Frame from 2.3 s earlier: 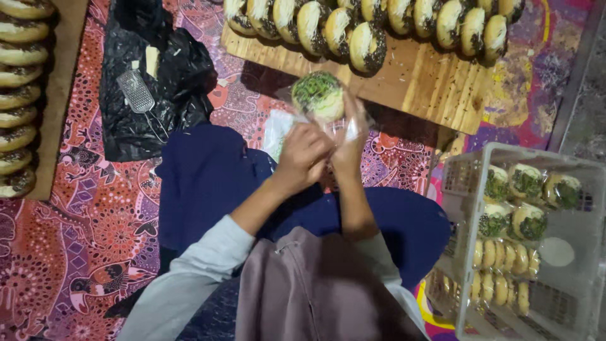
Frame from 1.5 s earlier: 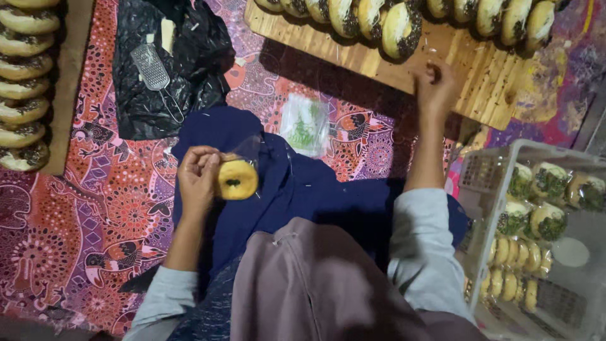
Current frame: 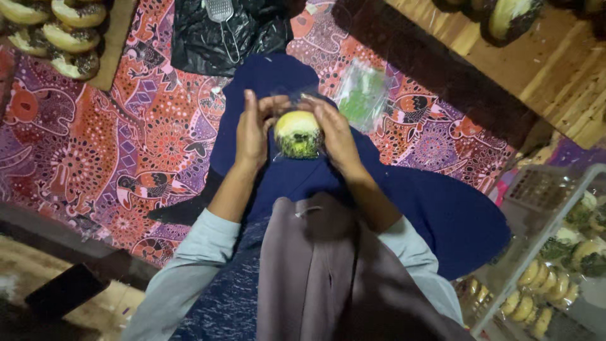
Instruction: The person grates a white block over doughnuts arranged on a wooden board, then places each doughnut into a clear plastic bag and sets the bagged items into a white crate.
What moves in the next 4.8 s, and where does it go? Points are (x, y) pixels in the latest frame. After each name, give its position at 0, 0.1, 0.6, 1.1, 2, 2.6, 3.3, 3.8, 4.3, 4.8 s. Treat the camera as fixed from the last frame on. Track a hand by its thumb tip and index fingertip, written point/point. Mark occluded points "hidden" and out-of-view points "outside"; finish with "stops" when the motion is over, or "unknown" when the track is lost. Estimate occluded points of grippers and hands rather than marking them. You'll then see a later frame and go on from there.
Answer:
doughnut with chocolate sprinkles and cheese: (298, 134) (301, 137) (308, 115) (425, 138) stops
doughnut with chocolate sprinkles and cheese: (514, 17) (514, 17) (514, 17) (514, 17) (514, 17) (566, 33) (457, 63) (455, 51) (340, 103) (283, 151)
clear plastic bag with green print: (298, 130) (300, 132) (309, 118) (425, 138) stops
clear plastic bag with green print: hidden hidden hidden (373, 104) (419, 84) (398, 45) (411, 43) (438, 49) (334, 101) (289, 136)
left hand: (254, 94)/(280, 93) (273, 103)/(287, 105) (296, 126)/(295, 132) (365, 97)/(374, 88) (420, 96)/(419, 59) (380, 3)/(405, 8) (377, 14)/(412, 7) (429, 104)/(410, 72) (345, 135)/(349, 116) (274, 117)/(282, 112)
right hand: (317, 110)/(305, 100) (321, 102)/(308, 101) (343, 117)/(347, 122) (441, 124)/(459, 118) (418, 101)/(442, 72) (550, 53)/(563, 63) (416, 94)/(471, 68) (434, 69)/(474, 46) (352, 129)/(360, 99) (295, 136)/(296, 128)

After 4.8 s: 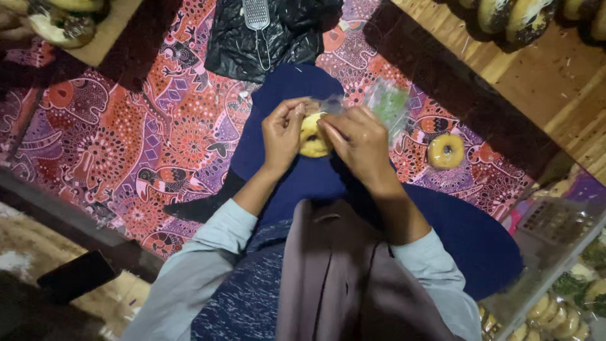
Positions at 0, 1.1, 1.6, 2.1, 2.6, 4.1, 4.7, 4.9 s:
doughnut with chocolate sprinkles and cheese: (446, 151) (446, 151) (446, 151) (459, 154) (479, 158) (539, 201) (597, 272) outside
doughnut with chocolate sprinkles and cheese: (313, 135) (337, 102) (438, 129) (477, 142) (525, 137) outside outside outside
clear plastic bag with green print: (446, 151) (446, 151) (446, 151) (459, 155) (481, 162) (538, 200) (597, 271) outside
clear plastic bag with green print: (315, 128) (332, 104) (427, 132) (466, 144) (508, 134) outside outside outside
left hand: (303, 108)/(311, 103) (299, 113)/(301, 122) (387, 137)/(385, 138) (441, 138)/(440, 139) (455, 120)/(474, 129) (511, 184)/(500, 175) (476, 197)/(470, 185) (400, 128)/(392, 123)
right hand: (325, 123)/(326, 116) (361, 109)/(358, 117) (427, 130)/(418, 127) (472, 145)/(464, 140) (530, 161)/(537, 154) (571, 256)/(559, 231) (605, 275)/outside (601, 271)/outside

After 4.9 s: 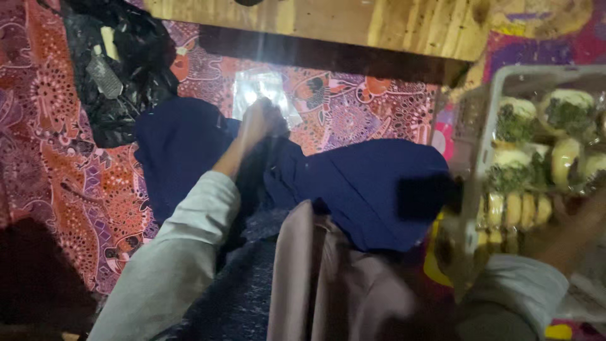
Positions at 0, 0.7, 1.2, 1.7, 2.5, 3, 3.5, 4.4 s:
doughnut with chocolate sprinkles and cheese: (566, 163) (511, 135) stops
doughnut with chocolate sprinkles and cheese: (595, 172) (549, 158) (504, 143) stops
doughnut with chocolate sprinkles and cheese: hidden hidden outside outside outside (128, 36) (104, 25) (89, 99)
clear plastic bag with green print: (566, 163) (511, 135) stops
clear plastic bag with green print: (595, 172) (549, 158) (504, 143) stops
clear plastic bag with green print: (260, 93) (249, 91) (198, 88) (173, 50) (186, 23) (157, 21) (137, 25) (128, 97)
left hand: (278, 108)/(272, 106) (252, 100)/(256, 91) (198, 75)/(189, 60) (144, 29)/(146, 10) (146, 19)/(180, 4) (130, 26)/outside (183, 71)/(154, 58) (153, 123)/(136, 109)
right hand: (568, 143)/(582, 138) (292, 84)/(304, 62) (197, 88)/(185, 68) (190, 73)/(175, 52) outside (160, 75)/(173, 13) (175, 53)/(162, 8) (167, 109)/(158, 77)

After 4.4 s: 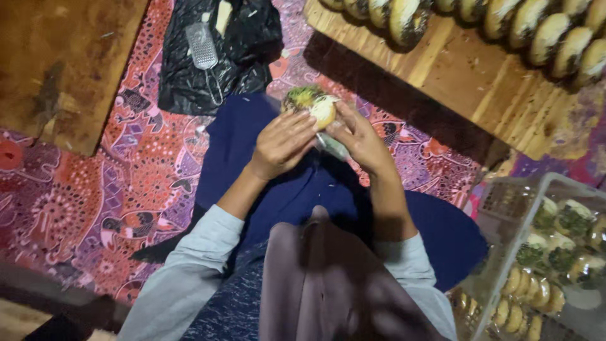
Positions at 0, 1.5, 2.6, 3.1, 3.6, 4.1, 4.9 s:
doughnut with chocolate sprinkles and cheese: (310, 107) (261, 161) (331, 143) (395, 154) stops
clear plastic bag with green print: (310, 110) (263, 152) (329, 143) (397, 155) stops
clear plastic bag with green print: hidden hidden hidden (342, 129) (348, 121) (349, 118) (340, 139)
left hand: (316, 141)/(317, 125) (251, 144)/(254, 135) (312, 145)/(309, 144) (336, 124)/(338, 121) (333, 95)/(331, 78) (321, 96)/(323, 93) (326, 127)/(324, 120)
right hand: (324, 130)/(324, 98) (305, 147)/(307, 112) (338, 136)/(346, 127) (373, 122)/(393, 113) (372, 123)/(369, 117) (357, 130)/(367, 113) (353, 129)/(352, 120)

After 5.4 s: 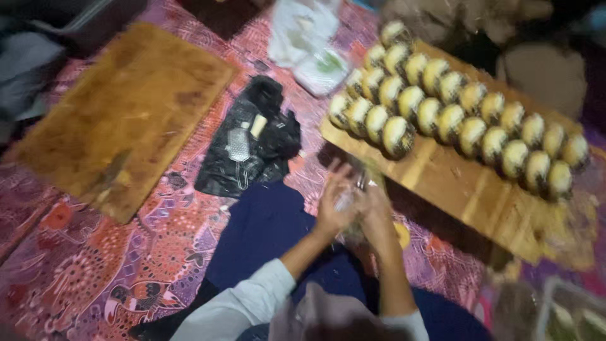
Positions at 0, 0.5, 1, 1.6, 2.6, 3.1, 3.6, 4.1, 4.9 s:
doughnut with chocolate sprinkles and cheese: (398, 136) (398, 136) (434, 157) (371, 162) (287, 235) (302, 222) (298, 231) (314, 238) (402, 248)
clear plastic bag with green print: (358, 189) (339, 167) (344, 166) (367, 161) (287, 232) (301, 220) (298, 230) (313, 240) (400, 249)
left hand: (352, 198)/(351, 186) (315, 145)/(335, 145) (321, 150)/(337, 154) (372, 194)/(348, 165) (281, 215)/(285, 211) (302, 233)/(300, 221) (281, 222)/(283, 224) (305, 242)/(299, 250) (351, 223)/(357, 218)
right hand: (354, 196)/(359, 175) (421, 166)/(410, 164) (410, 161)/(453, 160) (357, 180)/(388, 161) (292, 221)/(289, 209) (315, 244)/(314, 226) (317, 217)/(311, 219) (333, 245)/(334, 240) (411, 237)/(419, 230)

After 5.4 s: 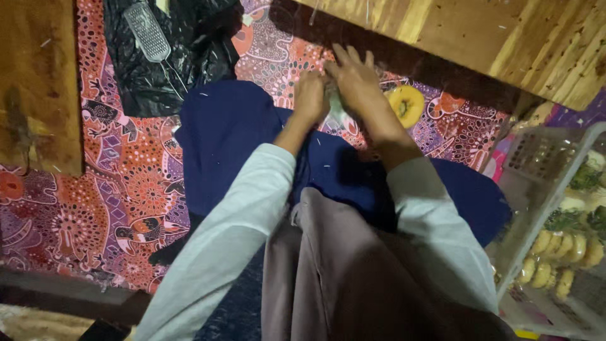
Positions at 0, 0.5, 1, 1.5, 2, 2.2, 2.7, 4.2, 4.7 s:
doughnut with chocolate sprinkles and cheese: outside outside outside outside outside outside outside (263, 55) (232, 184)
clear plastic bag with green print: (335, 106) (325, 100) (321, 96) (334, 113) (241, 32) (202, 9) outside (226, 82) (184, 220)
left hand: (326, 89)/(330, 81) (305, 81)/(306, 68) (320, 103)/(324, 88) (326, 81)/(326, 74) (230, 4)/outside outside outside (301, 129)/(293, 108) (209, 154)/(220, 149)
right hand: (345, 81)/(332, 66) (337, 104)/(355, 93) (341, 85)/(359, 70) (337, 84)/(333, 59) (332, 14)/(332, 14) outside outside (299, 72)/(296, 30) (240, 168)/(244, 161)

